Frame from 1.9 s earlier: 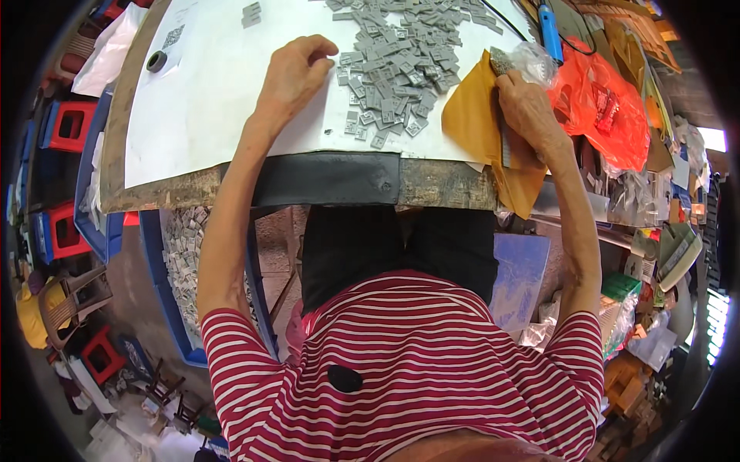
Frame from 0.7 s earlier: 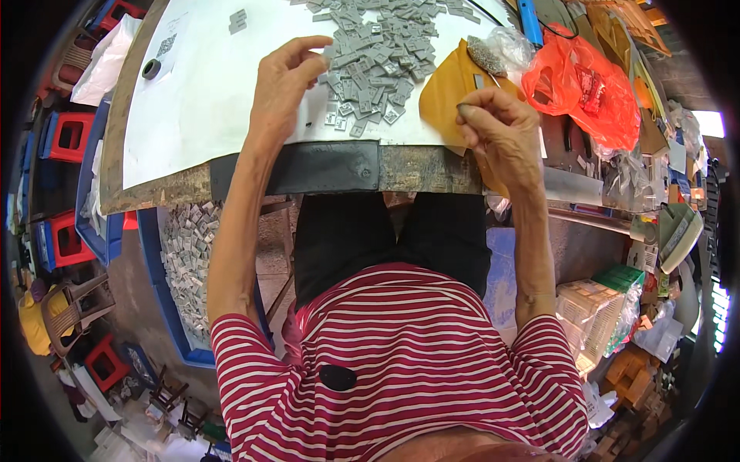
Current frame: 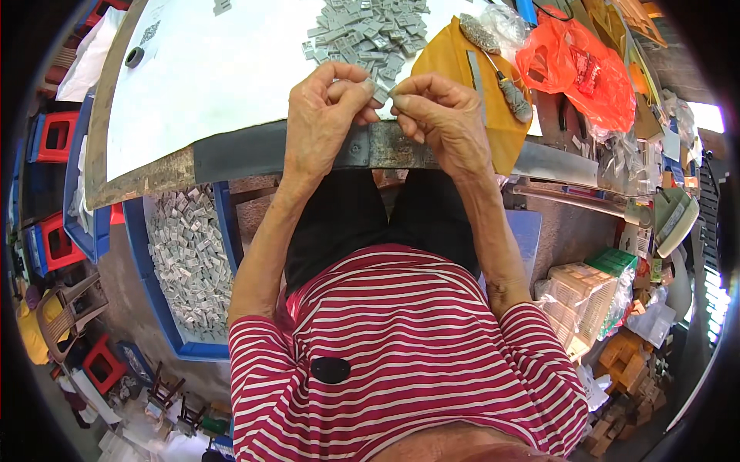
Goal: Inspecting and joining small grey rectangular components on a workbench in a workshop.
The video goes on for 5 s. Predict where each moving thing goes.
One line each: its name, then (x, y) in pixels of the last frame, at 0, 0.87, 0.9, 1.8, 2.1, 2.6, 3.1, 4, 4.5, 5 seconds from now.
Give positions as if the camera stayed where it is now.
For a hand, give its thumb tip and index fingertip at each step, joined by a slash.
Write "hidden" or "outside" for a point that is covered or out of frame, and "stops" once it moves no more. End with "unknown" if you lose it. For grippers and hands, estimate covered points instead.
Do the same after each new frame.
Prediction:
small grey rectangular plate: (379, 94) (381, 104) (382, 104) (297, 45) (236, 21) (227, 22) (226, 14) stops
small grey rectangular plate: hidden hidden hidden hidden hidden hidden hidden (305, 49) (295, 59) (285, 75)
left hand: (369, 84)/(369, 79) (372, 96)/(379, 89) (373, 96)/(380, 89) (302, 48)/(303, 43) (237, 27)/(232, 22) (225, 26)/(218, 24) (223, 18)/(217, 17) (305, 52)/(302, 43) (292, 58)/(285, 50) (279, 77)/(279, 69)
right hand: (402, 96)/(397, 93) (392, 103)/(391, 100) (393, 102)/(392, 99) (393, 81)/(376, 81) (389, 106)/(373, 104) (391, 130)/(378, 128) (392, 146)/(380, 142) (397, 171)/(387, 168) (494, 123)/(483, 117) (490, 68)/(490, 62)

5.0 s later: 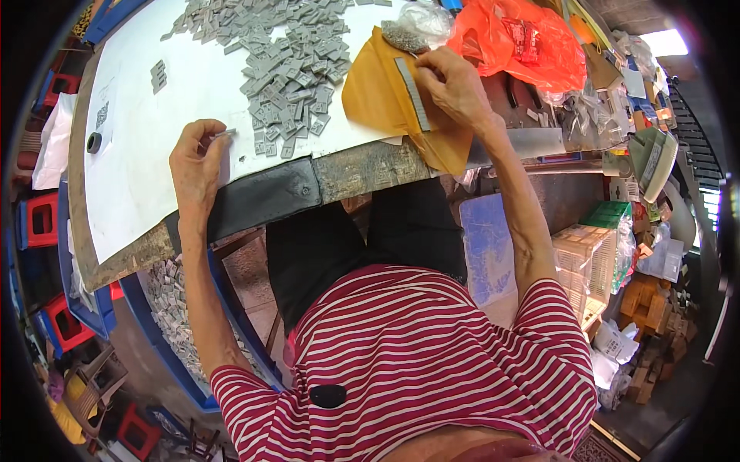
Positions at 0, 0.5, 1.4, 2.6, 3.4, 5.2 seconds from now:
small grey rectangular plate: (229, 134) (226, 136) (253, 135) (275, 146) (284, 151) (226, 126)
left hand: (224, 137)/(222, 129) (223, 144)/(220, 134) (252, 134)/(251, 123) (288, 145)/(284, 125) (287, 146)/(292, 131) (245, 123)/(240, 111)
right hand: (424, 69)/(422, 62) (407, 58)/(405, 53) (409, 55)/(408, 51) (311, 129)/(311, 128) (313, 135)/(308, 130) (297, 107)/(289, 107)

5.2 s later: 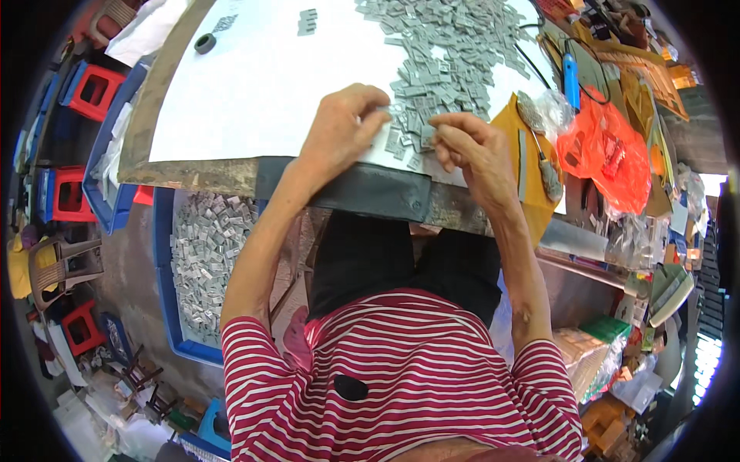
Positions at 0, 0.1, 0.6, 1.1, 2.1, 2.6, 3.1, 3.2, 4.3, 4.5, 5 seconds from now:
small grey rectangular plate: (385, 112) (357, 80) (305, 45) (300, 37) stops
small grey rectangular plate: hidden hidden hidden hidden (397, 107) (392, 111) (386, 123) (387, 126) (414, 131) (419, 136) (432, 151)
tiny metal clip: hidden hidden hidden hidden hidden hidden hidden hidden hidden (527, 123) (498, 139)
left hand: (385, 116)/(384, 102) (351, 85)/(348, 75) (303, 48)/(296, 43) (295, 41)/(292, 35) (391, 110)/(400, 99) (382, 112)/(382, 106) (373, 124)/(372, 119) (374, 129)/(374, 124) (404, 131)/(407, 131) (408, 133)/(413, 130) (421, 150)/(427, 141)
right hand: (443, 130)/(432, 126) (451, 136)/(438, 130) (484, 180)/(472, 174) (491, 202)/(484, 192) (507, 204)/(497, 196) (542, 147)/(538, 143) (521, 128)/(521, 123) (522, 128)/(523, 124) (527, 127)/(529, 123) (531, 125)/(531, 127) (509, 141)/(506, 147)

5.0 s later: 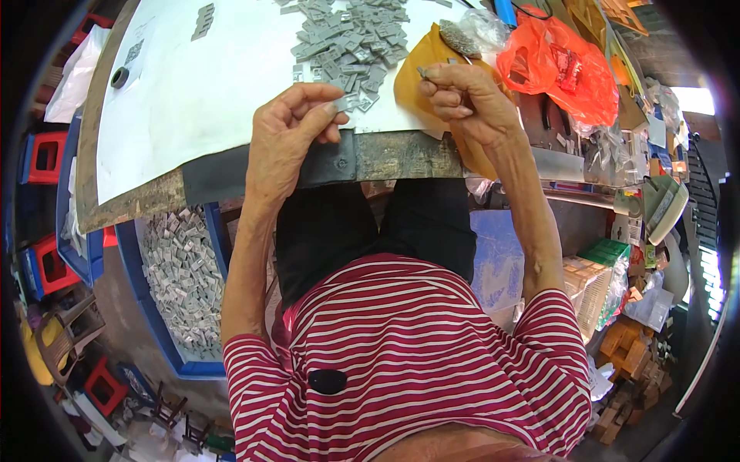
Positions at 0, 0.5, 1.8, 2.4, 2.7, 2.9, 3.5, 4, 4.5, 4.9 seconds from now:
small grey rectangular plate: (346, 103) (342, 103) (348, 111) (344, 114) (344, 113) (345, 116) (347, 111) (223, 57) (200, 56) (199, 47)
tiny metal clip: (421, 72) (367, 96) (368, 115) (361, 112) (356, 107) (357, 108) hidden hidden hidden hidden
left hand: (332, 105)/(339, 94) (339, 111)/(342, 93) (351, 118)/(354, 101) (348, 119)/(348, 101) (346, 117)/(347, 100) (348, 117)/(350, 102) (347, 117)/(349, 103) (226, 63)/(222, 55) (200, 60)/(196, 53) (201, 51)/(197, 45)
right hand: (434, 70)/(433, 78) (377, 94)/(375, 103) (374, 110)/(375, 112) (369, 108)/(373, 112) (366, 110)/(363, 107) (365, 112)/(362, 110) (365, 100)/(363, 104) (372, 111)/(360, 110) (384, 131)/(372, 130) (404, 146)/(393, 140)

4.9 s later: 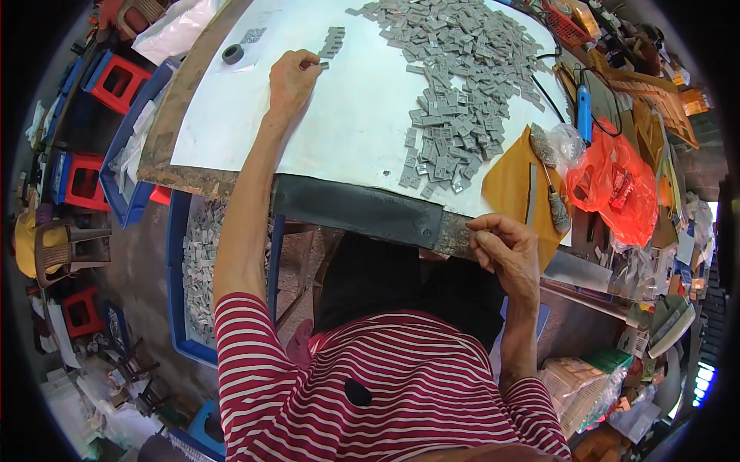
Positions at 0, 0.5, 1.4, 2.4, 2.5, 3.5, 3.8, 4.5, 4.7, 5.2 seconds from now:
small grey rectangular plate: hidden hidden (396, 83) (399, 91) (398, 91) (449, 124) (461, 161) (476, 203) (480, 210) (490, 212)
tiny metal clip: hidden hidden hidden hidden hidden (534, 165) (530, 162) (487, 203) stops
left hand: (320, 69)/(317, 61) (324, 64)/(324, 56) (396, 84)/(392, 75) (394, 90)/(397, 84) (394, 90)/(397, 84) (445, 119)/(449, 117) (459, 154)/(461, 152) (469, 196)/(473, 190) (475, 201)/(478, 195) (484, 202)/(486, 200)
right hand: (480, 233)/(472, 225) (474, 237)/(466, 230) (545, 212)/(539, 206) (537, 166)/(537, 160) (537, 166)/(537, 160) (541, 166)/(539, 171) (534, 168)/(534, 176) (493, 204)/(491, 213) (494, 208)/(492, 217) (497, 210)/(498, 216)

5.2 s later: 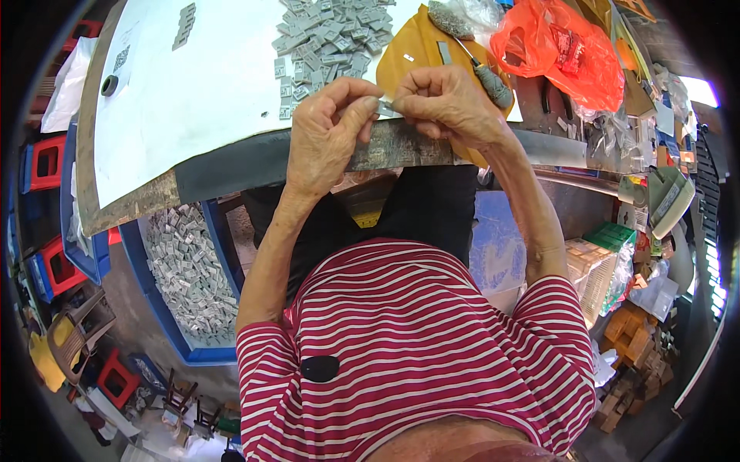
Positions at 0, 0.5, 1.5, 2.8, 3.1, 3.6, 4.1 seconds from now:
small grey rectangular plate: (387, 109) (381, 106) (336, 102) (214, 65) (184, 58) (184, 52) hidden
left hand: (373, 100)/(378, 97) (366, 98)/(375, 94) (334, 110)/(333, 97) (212, 73)/(207, 66) (186, 59)/(179, 57) (182, 57)/(177, 52) (186, 54)/(181, 42)
right hand: (396, 103)/(402, 110) (387, 101)/(397, 109) (412, 62)/(407, 66) (402, 64)/(407, 61) (400, 66)/(403, 59) (409, 61)/(404, 53) (432, 73)/(430, 70)

